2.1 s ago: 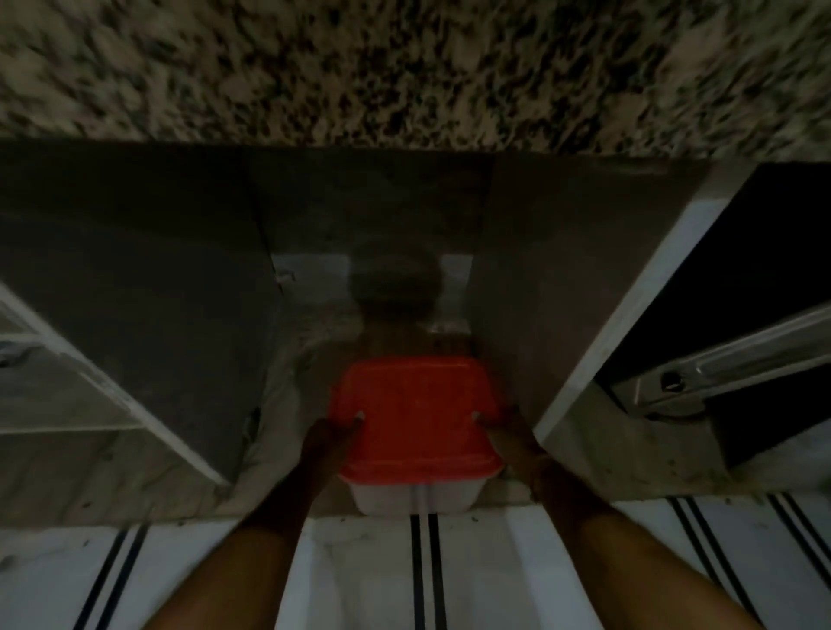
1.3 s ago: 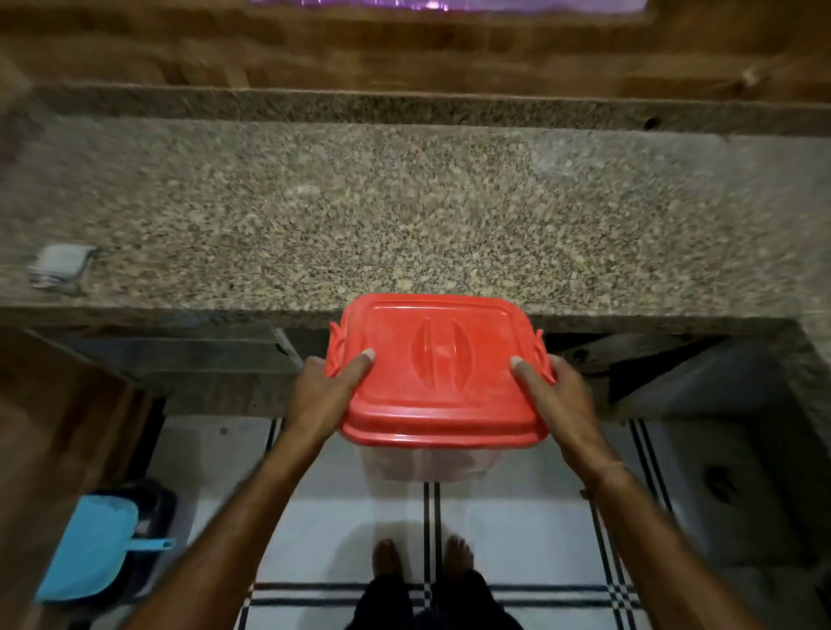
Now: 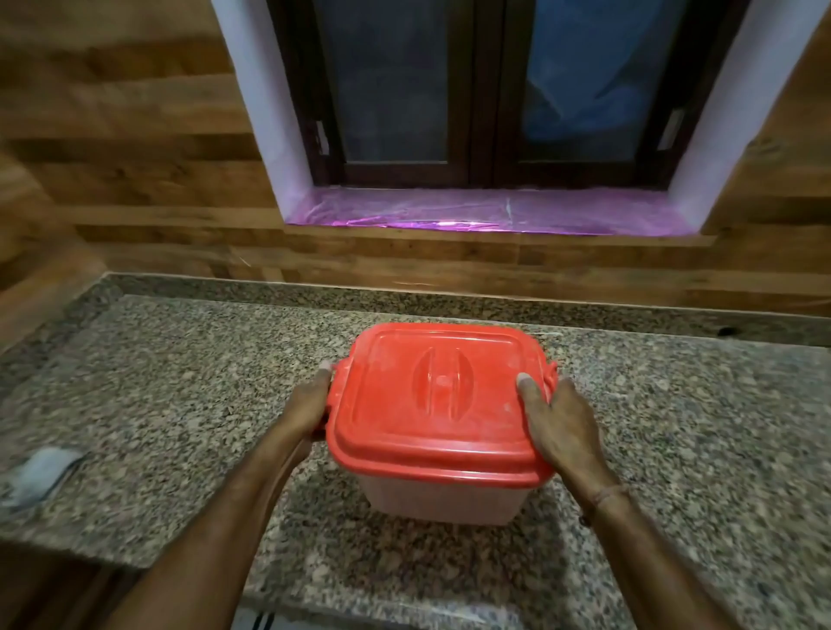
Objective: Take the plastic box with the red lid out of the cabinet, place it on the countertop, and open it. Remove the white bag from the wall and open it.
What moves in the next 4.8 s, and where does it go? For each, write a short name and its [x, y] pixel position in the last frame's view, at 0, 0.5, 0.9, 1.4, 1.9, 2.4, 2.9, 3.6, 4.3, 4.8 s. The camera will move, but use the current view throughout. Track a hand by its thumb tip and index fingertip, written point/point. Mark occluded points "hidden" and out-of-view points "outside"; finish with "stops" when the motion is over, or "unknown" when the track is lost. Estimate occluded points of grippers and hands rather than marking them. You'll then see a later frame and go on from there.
clear plastic box: [444, 494] [360, 457] stops
red plastic lid: [443, 400] [409, 397] [416, 398] [419, 389] [556, 363] [615, 442] [590, 468] [605, 444] stops
left hand: [329, 361]/[351, 404] [350, 360]/[342, 360] [337, 350]/[328, 340] [330, 351]/[311, 323] [445, 308]/[429, 295] [551, 394]/[510, 346] [561, 395]/[516, 351] [451, 376]/[412, 332] outside outside
right hand: [525, 373]/[544, 383] [526, 367]/[507, 405] [514, 371]/[492, 381] [477, 374]/[496, 359] [626, 363]/[643, 346] [708, 446]/[717, 438] [689, 464]/[707, 467] [536, 342]/[540, 326] [49, 231]/[66, 225] outside

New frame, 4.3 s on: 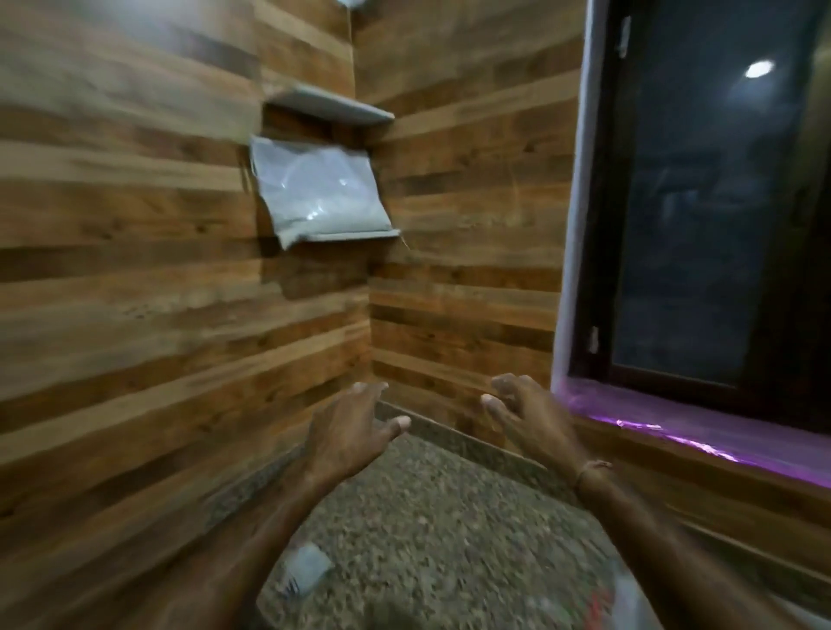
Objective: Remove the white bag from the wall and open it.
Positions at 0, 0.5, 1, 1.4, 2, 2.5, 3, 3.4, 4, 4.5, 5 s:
white plastic bag: [321, 191] [321, 191] [307, 196] [314, 201] [326, 186] [394, 337] [440, 550] [429, 580] [426, 567] [400, 577] [411, 586]
left hand: [409, 418]/[385, 382] [317, 253]/[301, 235] [279, 150]/[263, 119] [278, 136]/[270, 133] [290, 115]/[284, 117] [365, 273]/[360, 273] [400, 506]/[391, 509] [358, 540]/[350, 553] [346, 502]/[350, 508] [360, 557]/[342, 566] [432, 542]/[417, 530]
right hand: [485, 395]/[486, 390] [379, 246]/[387, 244] [328, 163]/[329, 148] [327, 155]/[322, 140] [370, 143]/[377, 138] [450, 285]/[458, 285] [496, 492]/[504, 487] [459, 528]/[465, 514] [360, 535]/[377, 557] [401, 520]/[410, 529] [455, 510]/[461, 529]

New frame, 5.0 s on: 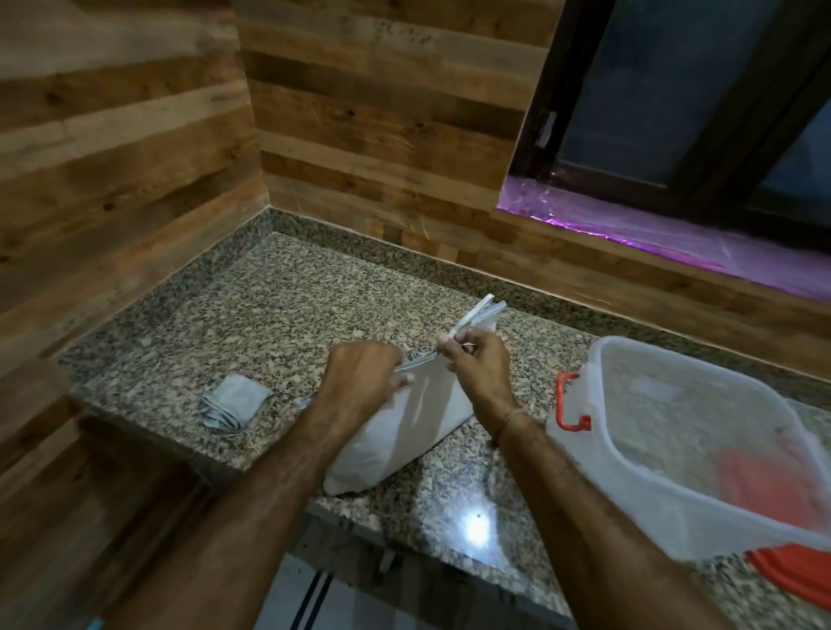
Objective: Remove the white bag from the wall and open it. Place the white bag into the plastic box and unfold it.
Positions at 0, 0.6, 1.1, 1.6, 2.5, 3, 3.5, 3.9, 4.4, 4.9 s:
white plastic bag: [409, 416] [437, 413] [434, 405] [414, 401] [417, 405] [421, 419] [421, 411] [414, 414] [407, 424] [394, 420]
left hand: [419, 369]/[396, 358] [428, 361]/[414, 367] [376, 383]/[361, 387] [331, 418]/[332, 420] [292, 410]/[316, 418] [319, 450]/[320, 423] [332, 419]/[335, 404] [299, 396]/[334, 424] [336, 431]/[341, 424] [331, 422]/[335, 425]
right hand: [439, 334]/[451, 352] [515, 328]/[516, 345] [506, 319]/[498, 317] [485, 348]/[482, 332] [515, 326]/[492, 348] [501, 358]/[491, 349] [495, 357]/[485, 338] [477, 350]/[472, 381] [446, 373]/[451, 391] [446, 385]/[457, 393]

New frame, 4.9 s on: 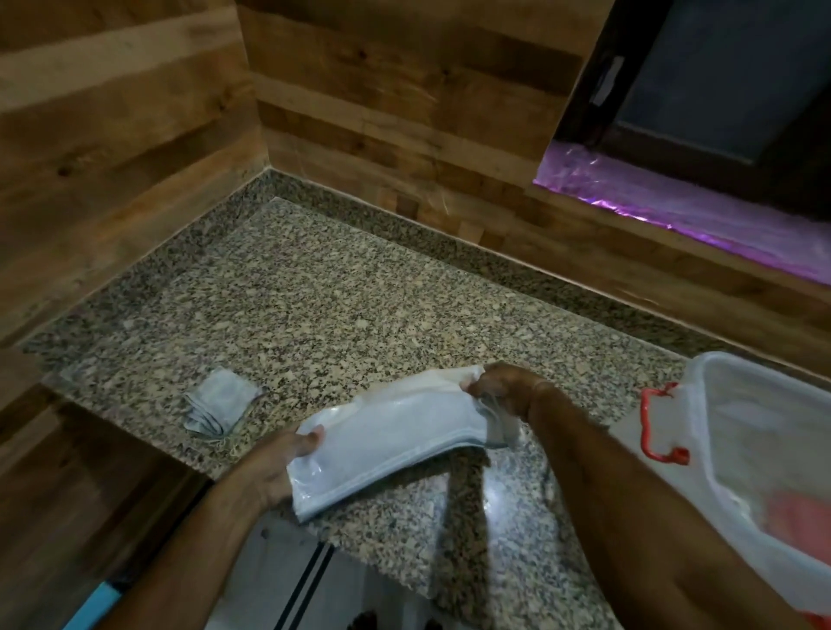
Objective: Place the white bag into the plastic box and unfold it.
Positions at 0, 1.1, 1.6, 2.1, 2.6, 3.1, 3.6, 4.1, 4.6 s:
white plastic bag: [396, 434] outside outside [821, 457] [830, 450] outside outside outside outside
left hand: [324, 436]/[329, 436] [780, 419]/[813, 392] outside/[789, 409] [744, 368]/[700, 353] [784, 384]/[719, 356] outside/[807, 361] [807, 398]/[799, 379] outside outside
right hand: [459, 395]/[471, 402] outside outside outside outside outside outside outside outside

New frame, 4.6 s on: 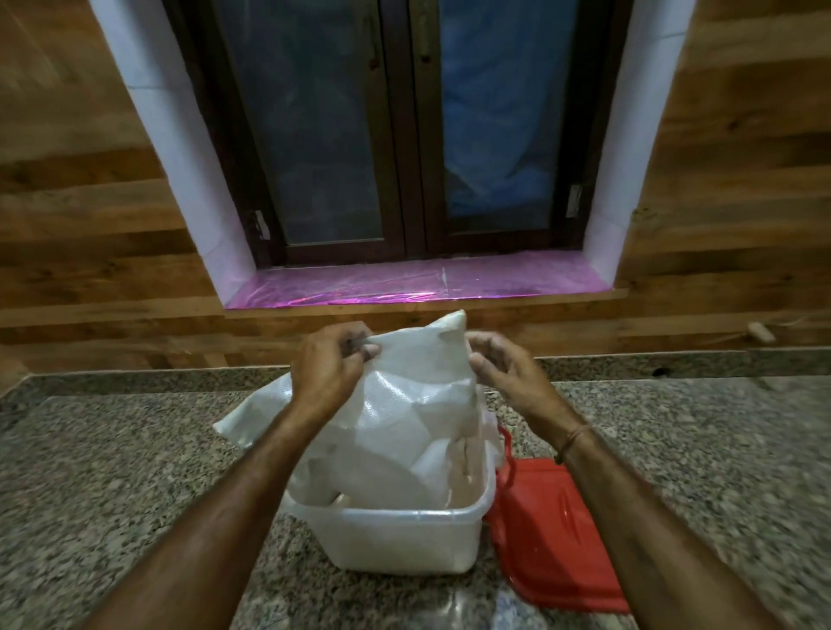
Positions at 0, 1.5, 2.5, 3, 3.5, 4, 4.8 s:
white plastic bag: [383, 416] [388, 409] [386, 426] [388, 432] [390, 414] stops
left hand: [377, 343]/[373, 350] [377, 354]/[367, 356] [369, 372]/[353, 364] [329, 374]/[310, 378] [298, 445]/[300, 449] [337, 364]/[300, 304] [300, 383]/[296, 369]
right hand: [468, 358]/[460, 340] [475, 376]/[475, 378] [450, 345]/[434, 339] [355, 377]/[352, 354] [358, 338]/[371, 338] [365, 340]/[379, 350] [369, 338]/[376, 336]

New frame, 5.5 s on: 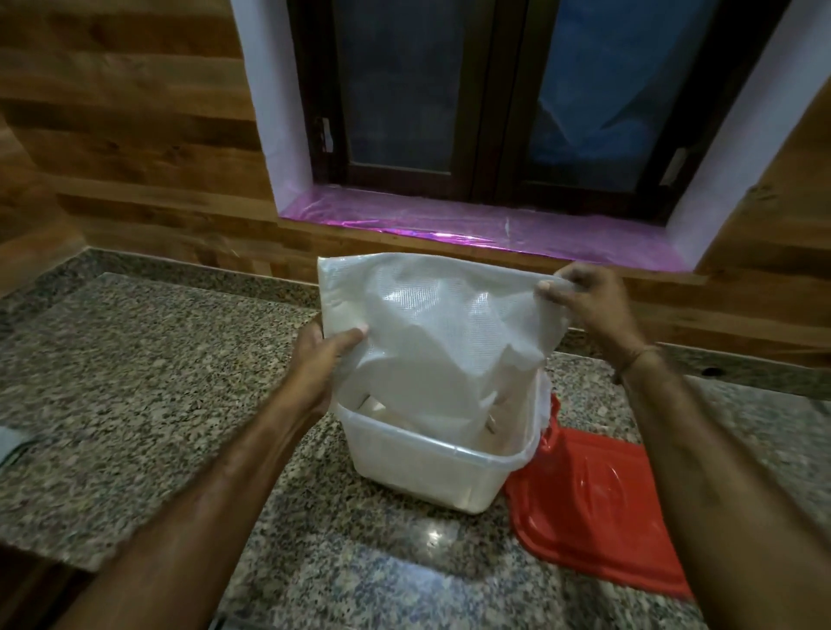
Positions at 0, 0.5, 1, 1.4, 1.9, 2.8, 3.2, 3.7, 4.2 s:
white plastic bag: [441, 340] [445, 340] [434, 337] [442, 353] [434, 345] [431, 339] [427, 341] [423, 353] [431, 355]
left hand: [367, 331]/[360, 322] [376, 312]/[360, 302] [354, 300]/[338, 285] [364, 337]/[349, 320] [358, 342]/[353, 338] [345, 285]/[357, 281] [351, 292]/[365, 284] [319, 285]/[356, 305] [351, 323]/[350, 325]
right hand: [536, 286]/[547, 287] [548, 299]/[545, 287] [523, 338]/[520, 314] [530, 341]/[530, 319] [524, 337]/[529, 317] [530, 311]/[581, 292] [393, 326]/[411, 305] [402, 327]/[405, 330] [397, 354]/[393, 349]

